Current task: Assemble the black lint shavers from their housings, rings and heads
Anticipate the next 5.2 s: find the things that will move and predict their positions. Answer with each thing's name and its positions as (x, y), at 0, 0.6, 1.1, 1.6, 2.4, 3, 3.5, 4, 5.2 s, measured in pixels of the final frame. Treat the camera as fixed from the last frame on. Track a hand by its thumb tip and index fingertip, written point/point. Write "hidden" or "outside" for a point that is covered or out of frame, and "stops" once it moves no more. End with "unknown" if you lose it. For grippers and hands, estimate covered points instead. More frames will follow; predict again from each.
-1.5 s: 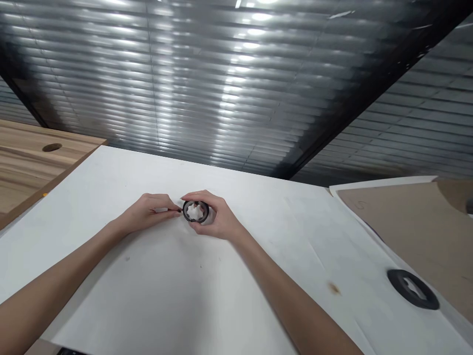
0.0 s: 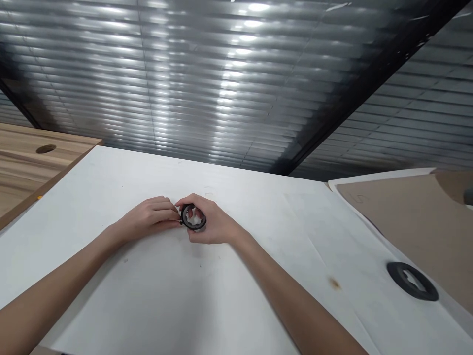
black ring with toothed inner edge: (193, 217) (192, 219) (192, 219) (192, 211) (195, 204) (199, 199) (203, 193) (195, 198) (188, 202)
left hand: (177, 221)/(179, 224) (179, 229)/(181, 230) (182, 232)/(184, 232) (187, 218)/(184, 226) (190, 199)/(183, 211) (191, 207)/(193, 207) (186, 191)/(186, 198) (177, 189)/(176, 192) (186, 207)/(181, 215)
right hand: (190, 232)/(175, 207) (186, 239)/(173, 201) (188, 239)/(174, 201) (184, 226)/(176, 198) unknown

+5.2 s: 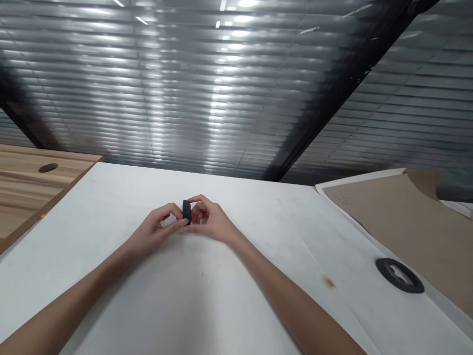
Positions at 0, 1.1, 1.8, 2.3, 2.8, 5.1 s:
black ring with toothed inner edge: (187, 212) (186, 213) (184, 214) (186, 216) (194, 202) (204, 193)
left hand: (185, 218)/(181, 226) (182, 205)/(180, 220) (184, 209)/(179, 220) (187, 213)/(177, 223) (167, 193)/(160, 208) (174, 202)/(173, 202)
right hand: (181, 232)/(183, 205) (179, 231)/(182, 207) (179, 234)/(182, 206) (178, 235)/(183, 211) (185, 218)/(192, 198) (197, 198)/(201, 194)

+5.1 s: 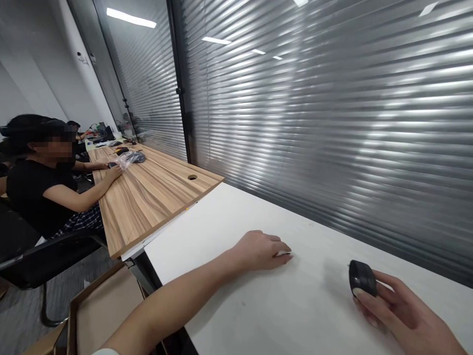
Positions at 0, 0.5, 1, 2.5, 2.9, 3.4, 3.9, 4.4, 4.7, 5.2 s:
black ring with toothed inner edge: (362, 280) (359, 280) (358, 281) (347, 280) (348, 279) (349, 270) (358, 304) outside outside outside
small black clip: hidden hidden hidden (286, 271) outside hidden hidden hidden hidden hidden
left hand: (289, 258)/(286, 256) (287, 246)/(280, 251) (292, 252)/(276, 259) (289, 251)/(286, 241) (304, 283)/(298, 274) unknown
right hand: (346, 281)/(351, 276) (345, 280)/(348, 275) (346, 280)/(348, 276) (334, 290)/(334, 261) (335, 287)/(334, 261) (337, 282)/(337, 259) (341, 305)/(341, 278) outside/(416, 354) outside/(381, 338) outside/(350, 345)

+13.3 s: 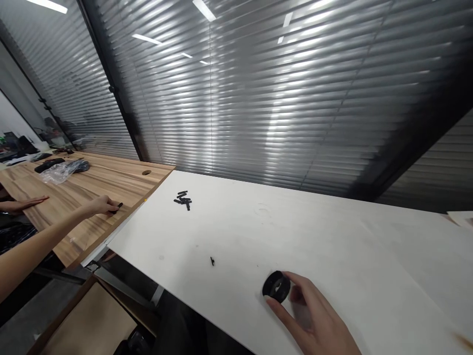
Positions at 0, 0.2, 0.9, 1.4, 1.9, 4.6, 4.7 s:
black ring with toothed inner edge: (276, 287) (275, 286) (275, 283) (275, 289) (269, 302) (264, 268) (264, 268)
short black plastic stick: (120, 205) (122, 204) (182, 193) hidden hidden hidden hidden
left hand: (123, 212)/(117, 211) (128, 211)/(119, 207) (185, 197)/(182, 193) (238, 263)/(235, 258) (263, 306)/(260, 319) outside (221, 352)/outside
right hand: (271, 288)/(277, 280) (269, 288)/(277, 280) (268, 290)/(277, 274) (266, 300)/(275, 268) (258, 321)/(263, 277) (246, 301)/(224, 288) (238, 292)/(222, 350)

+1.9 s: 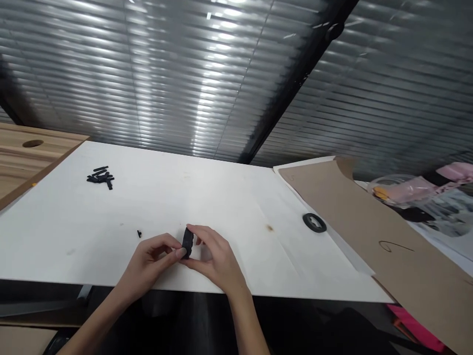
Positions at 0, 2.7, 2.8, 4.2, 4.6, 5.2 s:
black ring with toothed inner edge: (188, 244) (185, 220) stops
black lint shaver housing: hidden (135, 338) (174, 297) (188, 190) stops
left hand: (184, 249)/(182, 258) outside/(122, 340) (142, 302)/(181, 315) (184, 185)/(181, 171) (183, 188)/(180, 174) (183, 191)/(176, 175)
right hand: (180, 260)/(185, 228) (171, 250)/(155, 248) (164, 247)/(151, 296) (190, 184)/(185, 174) (190, 184)/(186, 175) (196, 177)/(181, 176)

